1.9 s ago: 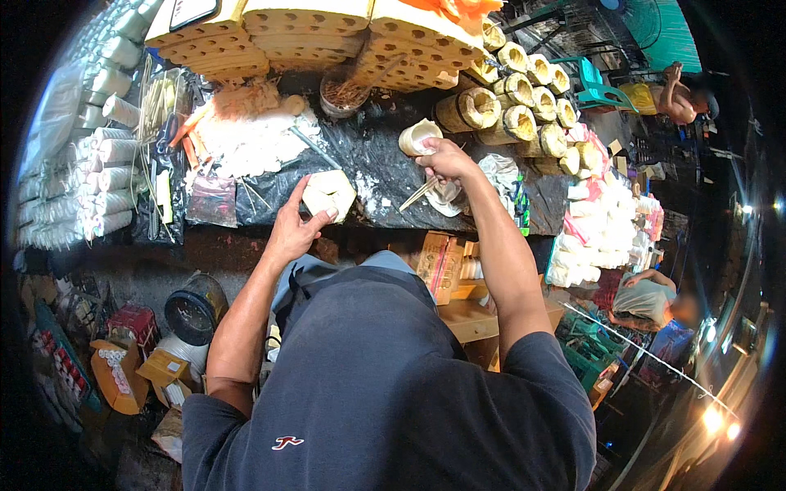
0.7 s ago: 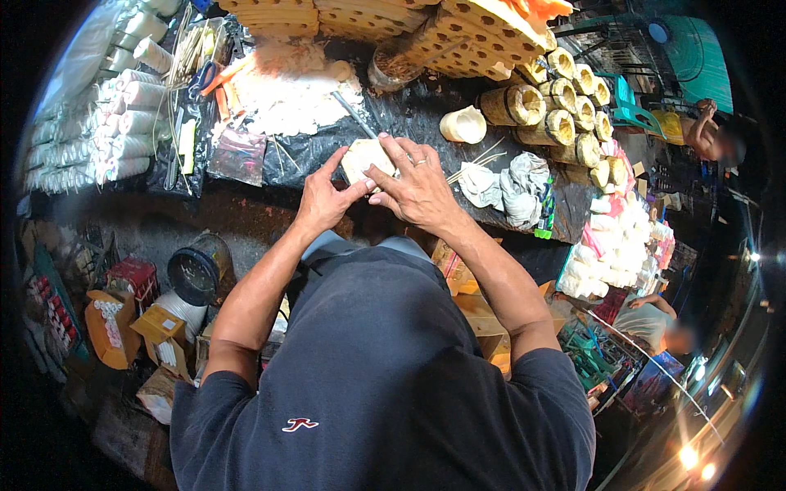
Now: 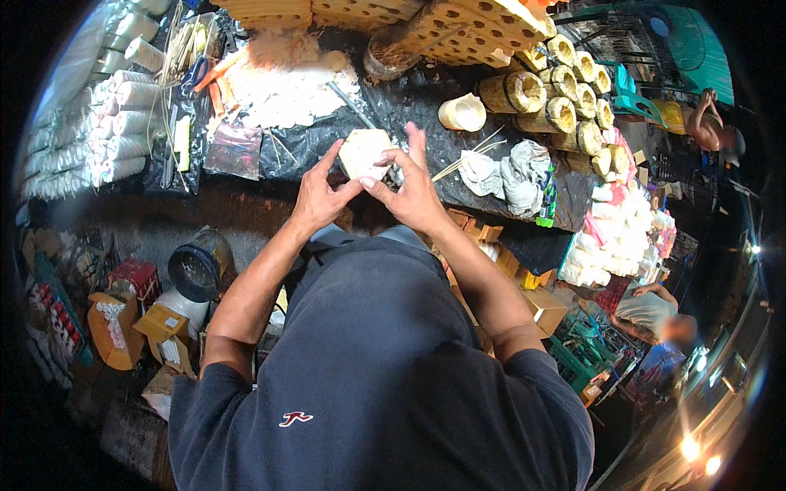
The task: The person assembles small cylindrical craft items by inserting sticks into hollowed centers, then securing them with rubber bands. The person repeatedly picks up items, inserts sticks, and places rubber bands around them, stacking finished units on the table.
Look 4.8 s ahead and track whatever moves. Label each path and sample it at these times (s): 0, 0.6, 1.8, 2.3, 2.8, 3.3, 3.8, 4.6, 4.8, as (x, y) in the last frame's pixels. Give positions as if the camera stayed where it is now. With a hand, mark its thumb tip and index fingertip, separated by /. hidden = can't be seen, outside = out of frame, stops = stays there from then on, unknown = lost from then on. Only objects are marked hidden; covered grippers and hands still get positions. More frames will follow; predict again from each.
right hand: (365, 181)/(377, 161) (370, 199)/(368, 178) (365, 202)/(365, 167) (371, 196)/(375, 157) (378, 201)/(377, 173) (373, 211)/(374, 180) (373, 172)/(375, 155) (375, 207)/(384, 169) (368, 207)/(378, 170)

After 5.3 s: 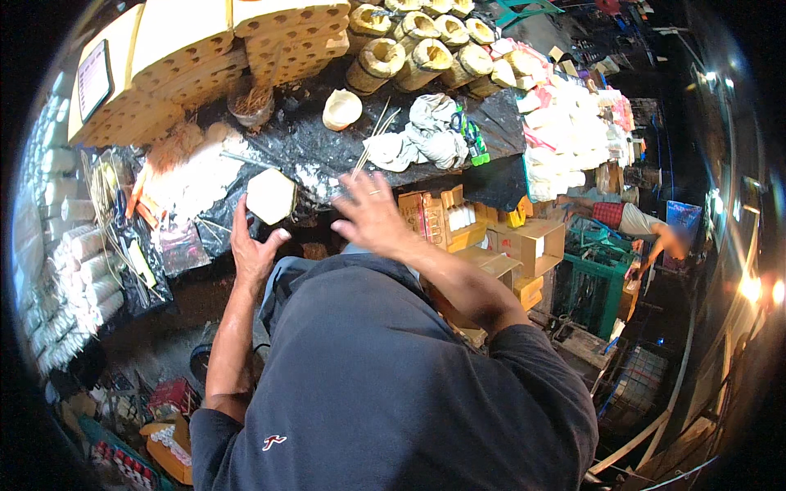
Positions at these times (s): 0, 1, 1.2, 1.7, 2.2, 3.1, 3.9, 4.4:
hexagonal yellowish mold: (270, 196) (391, 138) (434, 130) (508, 124) (522, 102) (515, 102) stops
round yellowish three-part mold: (468, 65) (468, 65) (468, 65) (468, 65) (468, 65) (469, 65) (485, 88) (258, 219)
left hand: (287, 228)/(244, 195) (350, 109)/(386, 103) (376, 100)/(410, 101) (433, 121)/(430, 143) (435, 154)/(432, 126) (460, 76)/(473, 50) (468, 113)/(484, 50) (267, 243)/(233, 191)
right hand: (338, 228)/(337, 199) (459, 210)/(501, 112) (436, 169)/(520, 110) (481, 142)/(549, 120) (506, 105)/(550, 102) (488, 156)/(493, 149) (432, 150)/(436, 134) (360, 141)/(369, 147)

